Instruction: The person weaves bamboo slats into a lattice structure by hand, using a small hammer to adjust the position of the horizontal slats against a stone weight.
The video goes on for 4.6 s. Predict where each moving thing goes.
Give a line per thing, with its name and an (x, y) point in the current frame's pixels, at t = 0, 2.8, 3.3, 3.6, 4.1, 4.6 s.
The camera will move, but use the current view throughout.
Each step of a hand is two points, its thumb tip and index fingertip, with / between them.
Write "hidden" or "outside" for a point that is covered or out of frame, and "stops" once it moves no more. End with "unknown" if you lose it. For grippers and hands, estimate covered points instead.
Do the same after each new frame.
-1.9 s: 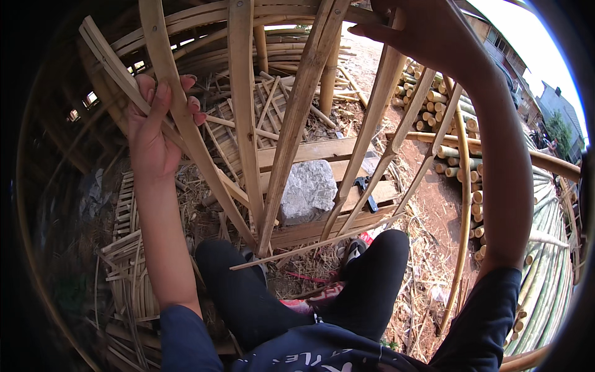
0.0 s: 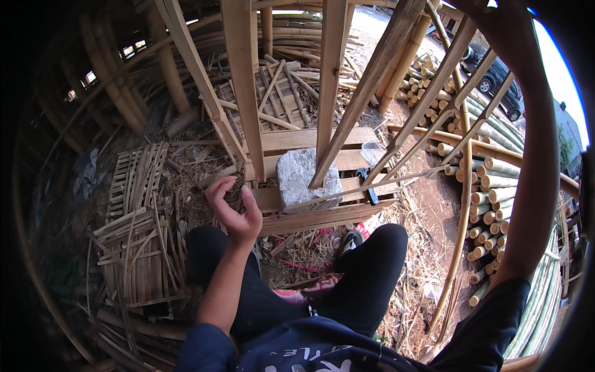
left hand: (249, 185)/(231, 170) (242, 241)/(237, 225) (265, 213)/(272, 199) (284, 219)/(286, 213) (299, 235)/(300, 208) (309, 225)/(301, 222)

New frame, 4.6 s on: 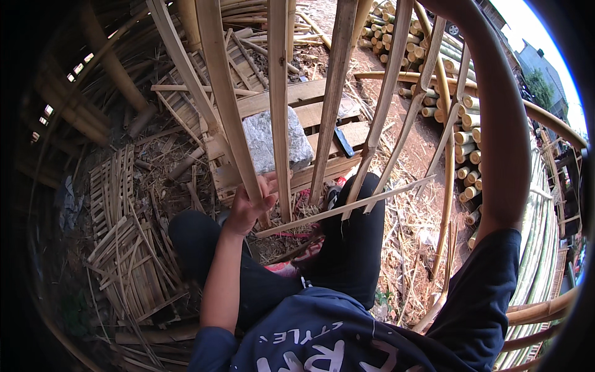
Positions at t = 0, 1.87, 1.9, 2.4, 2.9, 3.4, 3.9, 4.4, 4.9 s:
bamboo slat lattice frame: (331, 100) (329, 110) (327, 109) (306, 102) (296, 122) (296, 130) (294, 129) (293, 125) (292, 124)
left hand: (275, 197)/(267, 196) (271, 225)/(272, 218) (271, 225)/(272, 217) (272, 217)/(270, 206) (276, 217)/(274, 204) (281, 219)/(279, 206) (281, 216)/(277, 204) (280, 213)/(277, 200) (275, 208)/(273, 193)
right hand: outside outside outside (314, 23)/(322, 18) (297, 71)/(298, 66) (290, 86)/(293, 81) (290, 84)/(292, 78) (298, 96)/(296, 71) (285, 192)/(279, 175)

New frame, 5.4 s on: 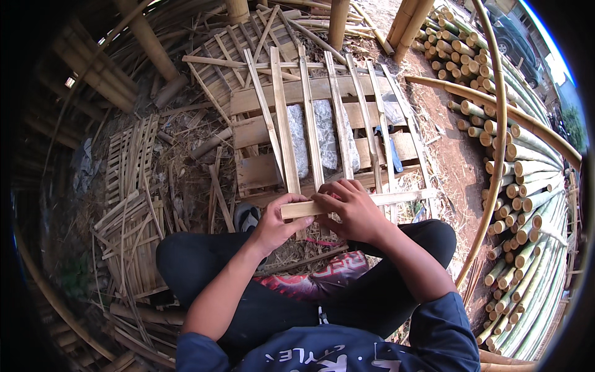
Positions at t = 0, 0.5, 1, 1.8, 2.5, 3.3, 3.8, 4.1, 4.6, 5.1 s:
left hand: (310, 219)/(308, 204) (286, 197)/(293, 197) (286, 193)/(289, 198) (285, 200)/(285, 192) (266, 185)/(284, 191) (261, 188)/(279, 193) (263, 189)/(280, 194) (262, 190)/(279, 195) (259, 186)/(279, 193) (255, 180)/(278, 191)
right hand: (323, 218)/(317, 200) (322, 215)/(308, 192) (322, 216)/(307, 192) (321, 214)/(308, 193) (318, 213)/(305, 194) (308, 215)/(300, 198) (301, 216)/(293, 198) (302, 216)/(293, 197) (302, 211)/(292, 193) (294, 208)/(285, 189)

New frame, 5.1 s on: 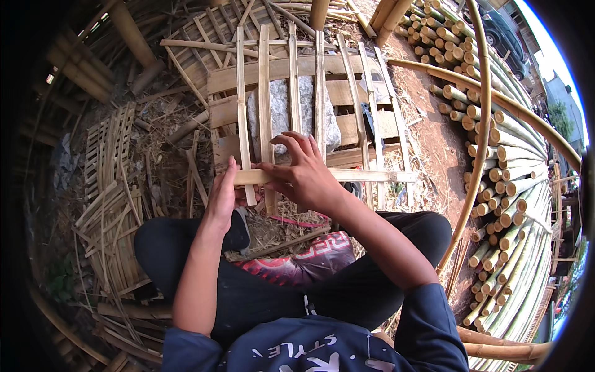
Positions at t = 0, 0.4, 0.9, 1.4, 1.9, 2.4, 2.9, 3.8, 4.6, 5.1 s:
left hand: (231, 158)/(255, 169) (224, 158)/(254, 171) (226, 159)/(252, 171) (220, 157)/(247, 171) (224, 158)/(246, 171) (226, 158)/(248, 170) (230, 159)/(250, 169) (230, 160)/(249, 170) (241, 169)/(251, 170) (241, 169)/(250, 169)

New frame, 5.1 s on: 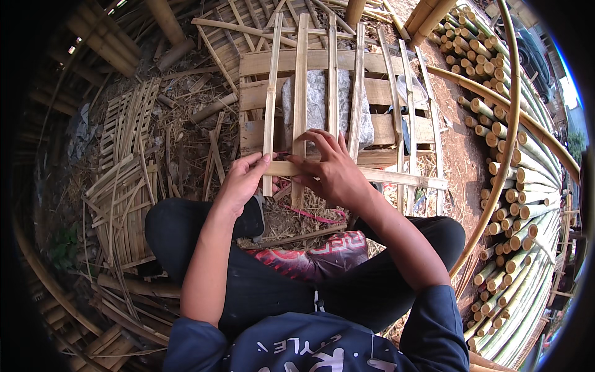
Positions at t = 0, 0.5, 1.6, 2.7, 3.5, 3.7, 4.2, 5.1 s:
right hand: (301, 180)/(293, 160) (301, 181)/(293, 161) (298, 179)/(293, 160) (300, 180)/(295, 160) (309, 172)/(301, 141) (362, 136)/(362, 102) (485, 143)/(485, 135) (464, 164)/(460, 166)

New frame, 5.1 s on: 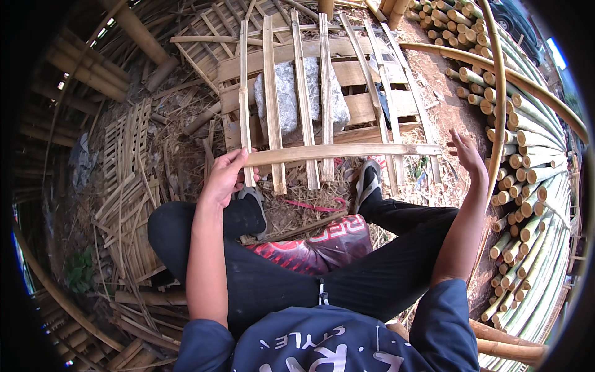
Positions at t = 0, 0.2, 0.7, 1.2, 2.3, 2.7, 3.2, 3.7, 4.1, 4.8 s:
right hand: (453, 129)/(451, 133) (438, 131)/(434, 138) (431, 131)/(422, 133) (425, 131)/(417, 131) (436, 123)/(421, 128) (436, 123)/(421, 129) (425, 132)/(418, 127) stops

